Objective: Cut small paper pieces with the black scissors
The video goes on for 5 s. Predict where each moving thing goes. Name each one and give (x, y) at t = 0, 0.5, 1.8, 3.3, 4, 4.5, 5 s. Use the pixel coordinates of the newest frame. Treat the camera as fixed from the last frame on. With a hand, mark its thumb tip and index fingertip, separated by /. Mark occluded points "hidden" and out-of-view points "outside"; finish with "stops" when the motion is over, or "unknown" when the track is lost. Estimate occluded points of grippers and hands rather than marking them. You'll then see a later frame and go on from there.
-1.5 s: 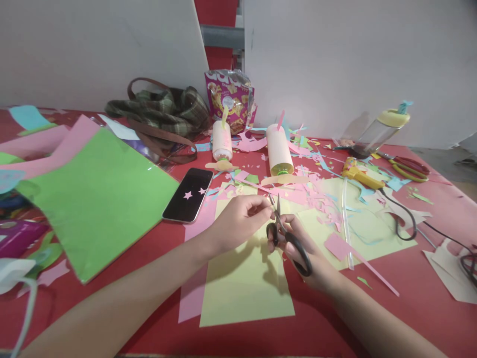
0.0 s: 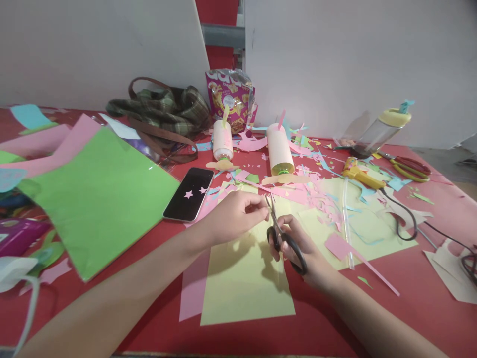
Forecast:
black scissors: (278, 230) (276, 234) (289, 225) (281, 228) (281, 227) (279, 229) (276, 234)
small yellow paper piece: (270, 210) (265, 207) (276, 239) (274, 214) (274, 213) (271, 209) (266, 207)
left hand: (267, 212)/(266, 223) (260, 214)/(258, 225) (269, 243)/(261, 253) (271, 213)/(272, 222) (271, 211)/(271, 221) (267, 211)/(268, 222) (260, 214)/(258, 225)
right hand: (282, 242)/(281, 234) (278, 246)/(279, 237) (276, 244)/(293, 225) (286, 244)/(285, 232) (287, 240)/(284, 232) (285, 243)/(284, 235) (277, 246)/(280, 239)

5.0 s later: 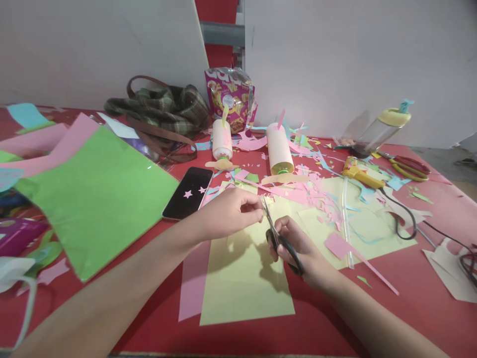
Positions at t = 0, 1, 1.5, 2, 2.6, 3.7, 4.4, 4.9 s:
black scissors: (276, 234) (292, 222) (292, 221) (294, 222) (290, 223) (287, 223) (289, 222) (306, 210)
small yellow paper piece: (265, 207) (276, 233) (276, 233) (278, 234) (275, 233) hidden hidden hidden
left hand: (260, 213)/(258, 224) (274, 238)/(274, 249) (274, 236)/(273, 245) (275, 232)/(275, 240) (272, 233)/(270, 244) unknown
right hand: (277, 246)/(280, 238) (277, 238)/(296, 222) (279, 234)/(295, 222) (281, 232)/(296, 221) (279, 234)/(294, 223) (277, 237)/(289, 223) (280, 233)/(291, 220) (296, 219)/(309, 213)

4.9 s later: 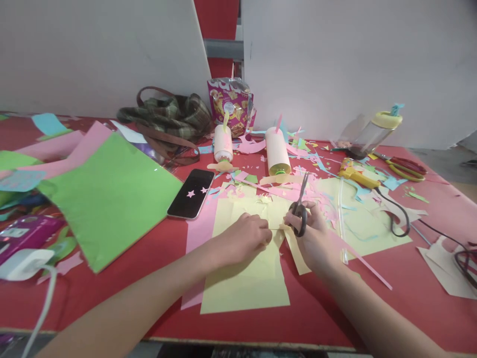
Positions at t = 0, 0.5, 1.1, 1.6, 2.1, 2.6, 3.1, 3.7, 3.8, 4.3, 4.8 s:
black scissors: (299, 207) (303, 205) (292, 210) (272, 192) (264, 192) (283, 207) (277, 213) (276, 214) (275, 214) (276, 213) (272, 218)
small yellow paper piece: hidden hidden (276, 234) (271, 237) (268, 234) (265, 224) (263, 222) (264, 223) (264, 223) (264, 225) (262, 229)
left hand: (266, 243)/(266, 248) (261, 245)/(266, 251) (269, 242)/(264, 252) (270, 245)/(268, 254) (263, 243)/(264, 251) (260, 225)/(261, 229) (261, 220)/(260, 223) (262, 221)/(262, 227) (262, 221)/(262, 227) (264, 223)/(263, 229) (260, 229)/(259, 239)
right hand: (290, 215)/(302, 209) (291, 212)/(305, 208) (283, 219)/(297, 210) (272, 203)/(276, 191) (266, 199)/(269, 189) (273, 216)/(289, 207) (268, 224)/(281, 213) (269, 226)/(280, 213) (268, 226)/(279, 213) (265, 225)/(281, 212) (265, 233)/(275, 216)

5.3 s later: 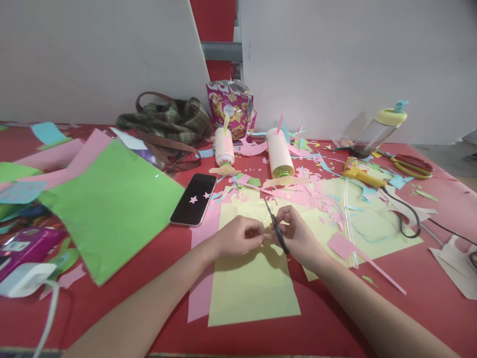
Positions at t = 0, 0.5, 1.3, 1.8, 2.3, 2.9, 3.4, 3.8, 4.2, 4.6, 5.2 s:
black scissors: (276, 225) (269, 229) (266, 232) (265, 234) (264, 234) (272, 226) (281, 223) (283, 221) (283, 220) (288, 222) (294, 224)
small yellow paper piece: (267, 234) (248, 204) (257, 215) (257, 214) (253, 209) (258, 223) (268, 236) (269, 234) (269, 233) (270, 212) (286, 206)
left hand: (265, 238)/(261, 247) (246, 203)/(245, 213) (256, 216)/(253, 229) (256, 213)/(254, 227) (253, 212)/(249, 222) (258, 222)/(254, 232) (267, 238)/(263, 249) (266, 233)/(264, 245) (268, 232)/(266, 244) (270, 210)/(265, 224) (286, 209)/(285, 221)
right hand: (270, 239)/(280, 222) (273, 230)/(273, 232) (268, 240)/(269, 239) (265, 239)/(268, 241) (264, 241)/(273, 242) (269, 233)/(281, 230) (271, 241)/(286, 224) (274, 238)/(287, 221) (272, 235)/(287, 222) (292, 239)/(291, 225) (307, 245)/(292, 224)

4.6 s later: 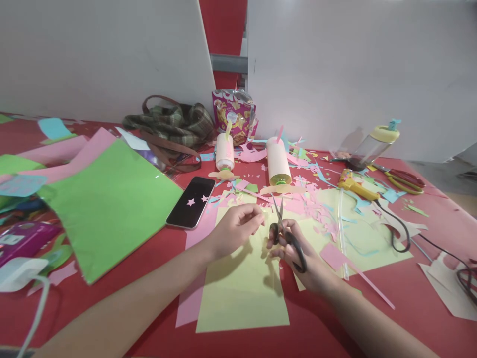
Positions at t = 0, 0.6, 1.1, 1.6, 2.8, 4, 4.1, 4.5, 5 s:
black scissors: (281, 230) (287, 233) (288, 233) (288, 233) (288, 234) (282, 240) (281, 240) (293, 232) (293, 233)
small yellow paper piece: (265, 219) (280, 214) (280, 216) (282, 217) (282, 218) (273, 215) (271, 215) (276, 233) (281, 246)
left hand: (264, 217)/(259, 230) (280, 217)/(279, 229) (280, 218)/(278, 230) (280, 218)/(279, 230) (282, 218)/(279, 231) (268, 219)/(263, 230) (267, 219)/(260, 229) (269, 237)/(263, 248) (272, 249)/(268, 260)
right hand: (284, 247)/(285, 233) (298, 254)/(285, 233) (299, 253)/(287, 234) (298, 248)/(288, 237) (297, 251)/(288, 238) (287, 258)/(284, 242) (285, 255)/(285, 242) (286, 244)/(296, 232) (281, 248)/(295, 232)

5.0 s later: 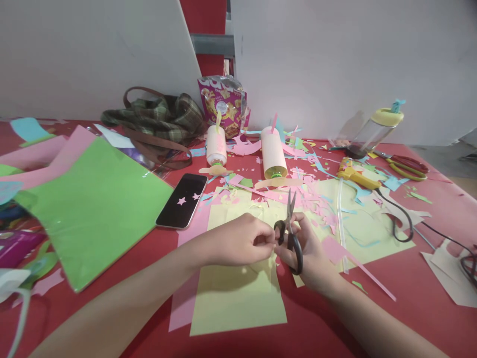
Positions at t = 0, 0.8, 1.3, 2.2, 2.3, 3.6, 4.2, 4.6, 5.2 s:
black scissors: (288, 230) (291, 229) (280, 231) (281, 232) (281, 232) (281, 233) (277, 236) (277, 232) (288, 229)
small yellow paper piece: (275, 245) (275, 232) (272, 214) (273, 216) (273, 216) (274, 216) (268, 213) (264, 215) (274, 244)
left hand: (266, 248)/(261, 260) (272, 232)/(270, 245) (271, 214)/(268, 229) (272, 216)/(273, 232) (273, 216)/(274, 231) (275, 214)/(274, 232) (266, 216)/(265, 228) (261, 219)/(257, 232) (269, 250)/(262, 260)
right hand: (275, 247)/(290, 229) (279, 242)/(295, 226) (287, 250)/(282, 229) (287, 248)/(283, 231) (287, 247)/(283, 231) (286, 245)/(281, 232) (282, 252)/(281, 236) (275, 245)/(284, 232) (276, 244)/(292, 230)

